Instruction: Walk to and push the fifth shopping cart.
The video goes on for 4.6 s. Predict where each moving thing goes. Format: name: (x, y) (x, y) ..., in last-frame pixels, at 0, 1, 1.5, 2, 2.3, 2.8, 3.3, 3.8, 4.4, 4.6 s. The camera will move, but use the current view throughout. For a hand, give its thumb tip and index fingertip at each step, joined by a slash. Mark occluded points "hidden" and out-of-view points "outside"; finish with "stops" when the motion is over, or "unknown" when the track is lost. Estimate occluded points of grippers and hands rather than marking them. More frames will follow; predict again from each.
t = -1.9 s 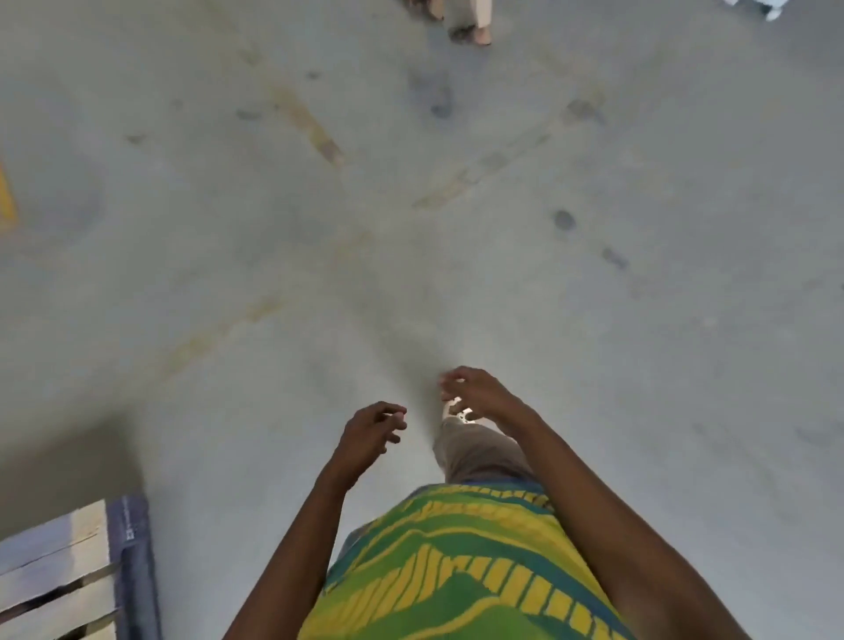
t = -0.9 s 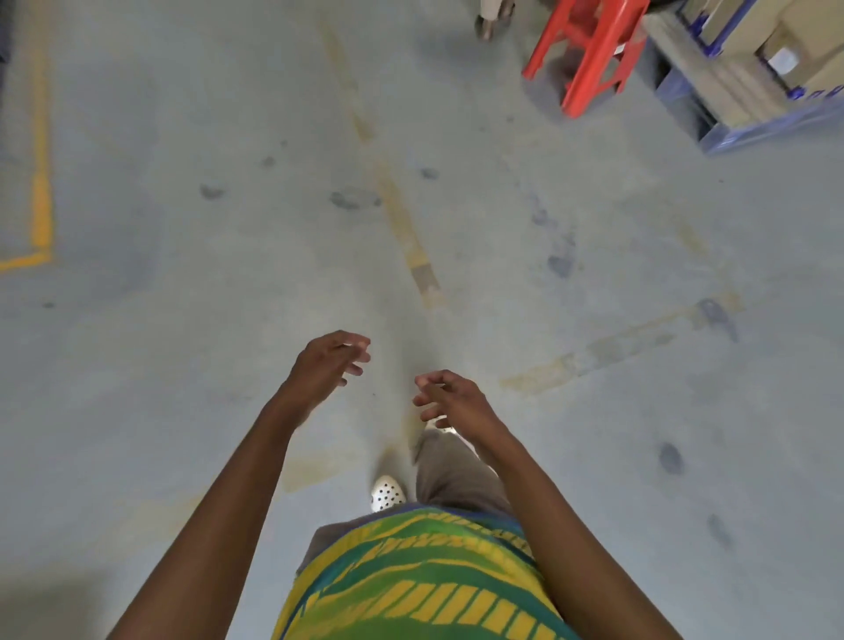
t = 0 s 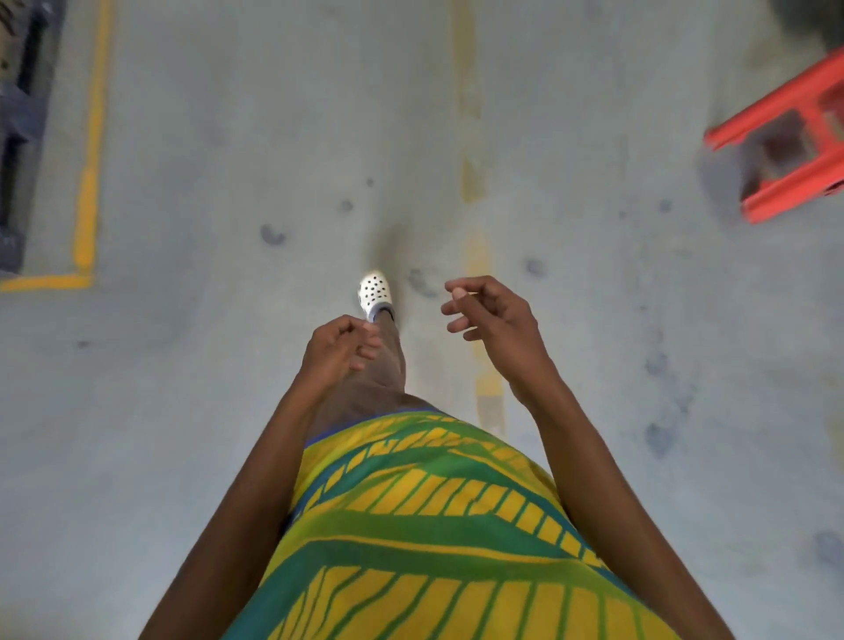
left hand: (368, 331)/(375, 336) outside outside outside outside outside outside outside outside outside
right hand: (460, 292)/(450, 290) outside outside outside outside outside outside outside outside outside

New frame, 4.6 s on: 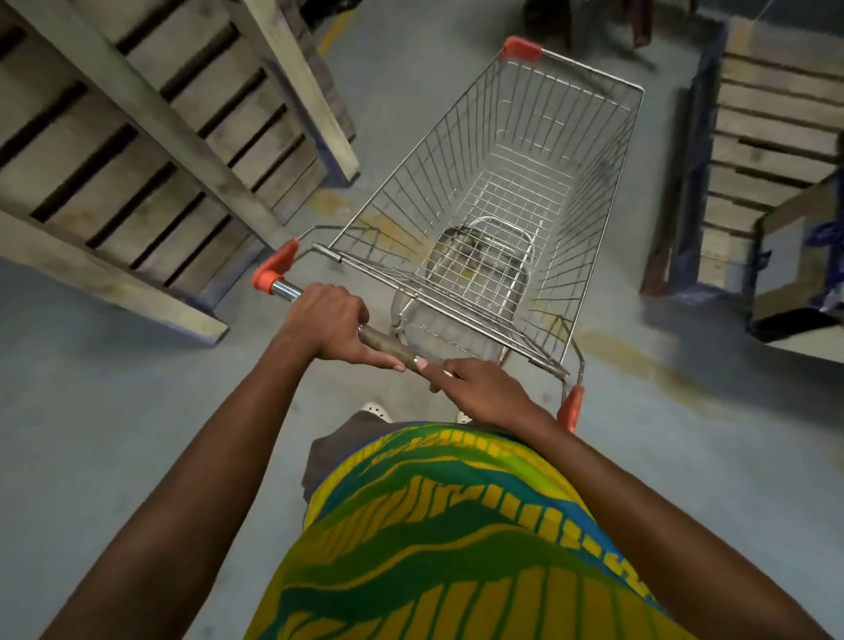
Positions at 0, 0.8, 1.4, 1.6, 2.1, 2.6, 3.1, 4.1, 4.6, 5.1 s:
metal shopping cart with red handle ends: (485, 224) (411, 267) (255, 369) (183, 418) (1, 544) outside outside outside outside hidden
left hand: (405, 363)/(340, 334) (429, 453)/(365, 453) (378, 526)/(326, 577) (340, 557)/(300, 620) (186, 599)/outside (5, 625)/outside outside outside outside outside
right hand: (422, 358)/(437, 394) (429, 441)/(465, 424) (369, 515)/(394, 471) (319, 540)/(338, 503) (168, 571)/(209, 528) outside/(56, 518) outside outside outside outside

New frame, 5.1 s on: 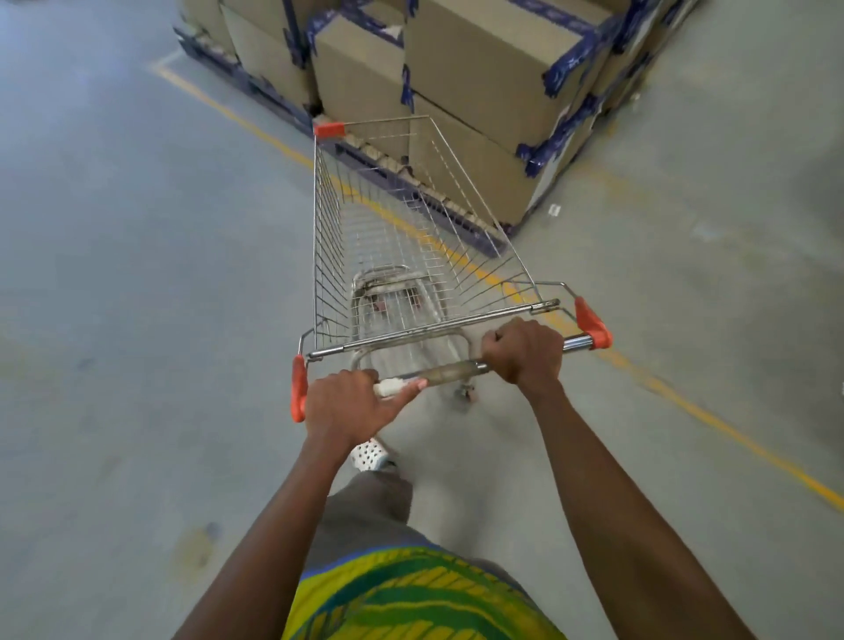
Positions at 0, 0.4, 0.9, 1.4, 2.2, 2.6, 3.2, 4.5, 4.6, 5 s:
metal shopping cart with red handle ends: (400, 255) (295, 148) (183, 54) outside outside outside outside outside outside outside
left hand: (423, 386)/(370, 397) (327, 249)/(288, 283) (223, 129)/(195, 170) (103, 44)/(85, 91) outside outside outside outside outside outside
right hand: (493, 332)/(509, 351) (385, 211)/(406, 230) (275, 105)/(294, 119) (133, 34)/(171, 56) outside outside outside outside outside outside

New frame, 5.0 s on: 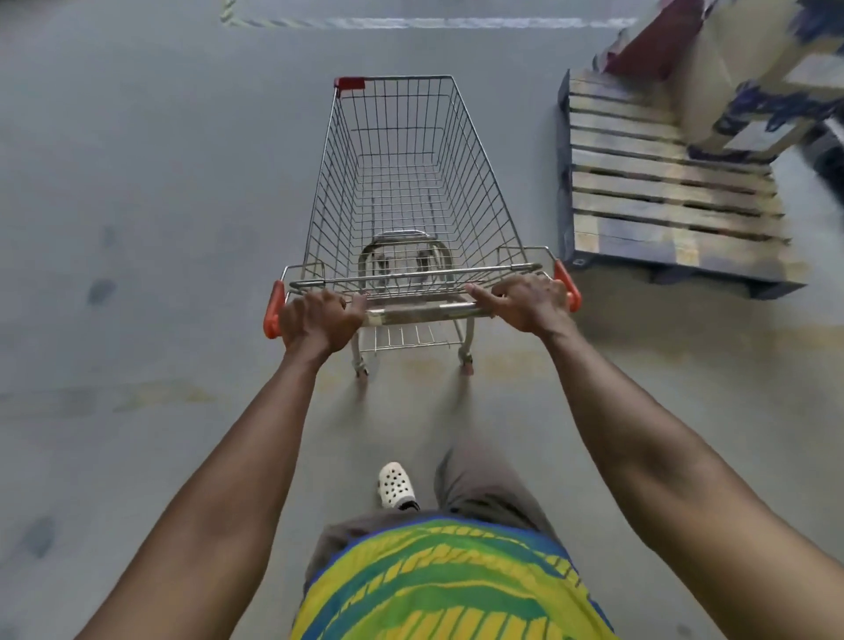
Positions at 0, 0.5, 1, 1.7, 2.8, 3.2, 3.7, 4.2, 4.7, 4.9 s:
metal shopping cart with red handle ends: (402, 207) (360, 34) outside outside outside outside outside outside outside outside
left hand: (358, 293)/(339, 323) (319, 102)/(308, 132) outside/(266, 15) outside outside outside outside outside outside outside
right hand: (469, 289)/(495, 308) (408, 93)/(433, 120) outside/(375, 10) outside outside outside outside outside outside outside

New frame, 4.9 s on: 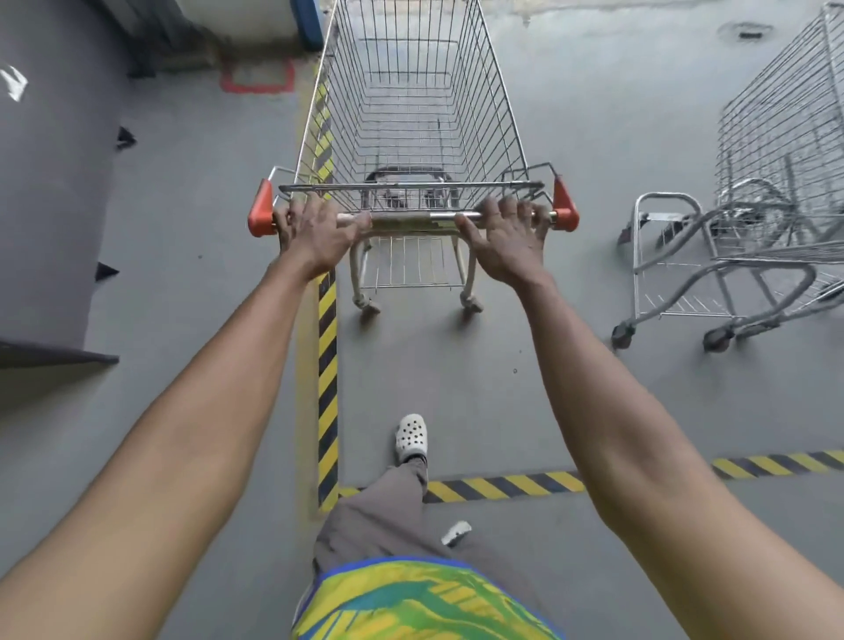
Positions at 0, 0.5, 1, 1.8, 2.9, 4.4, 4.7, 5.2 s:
metal shopping cart with red handle ends: (409, 125) (421, 236) (433, 394) (431, 595) outside outside stops
left hand: (368, 215)/(344, 231) (378, 350)/(350, 361) (384, 541)/(353, 538) outside outside outside outside outside
right hand: (462, 219)/(481, 220) (485, 348)/(501, 336) (507, 530)/(523, 500) outside outside outside outside outside

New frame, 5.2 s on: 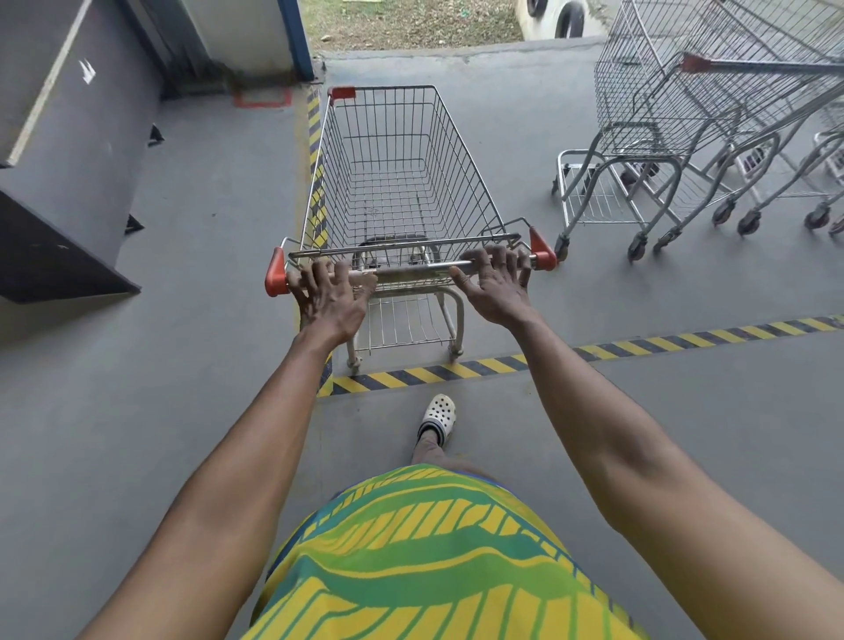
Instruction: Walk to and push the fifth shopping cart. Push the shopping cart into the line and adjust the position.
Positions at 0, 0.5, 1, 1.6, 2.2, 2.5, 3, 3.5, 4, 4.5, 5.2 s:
left hand: (373, 277)/(347, 270) (417, 323)/(389, 284) (343, 296)/(330, 274) (343, 296)/(331, 275) (346, 298)/(335, 277) (348, 306)/(334, 276) (365, 346)/(360, 293) (453, 361)/(453, 319) (660, 362)/(634, 381) (715, 308)/(748, 306) (842, 104)/(841, 71)
right hand: (456, 271)/(465, 263) (493, 326)/(514, 302) (506, 298)/(528, 258) (512, 309)/(534, 254) (513, 314)/(536, 254) (513, 314)/(537, 255) (503, 344)/(524, 289) (524, 385)/(552, 349) (635, 388)/(632, 394) (770, 328)/(759, 332) (839, 167)/(826, 171)

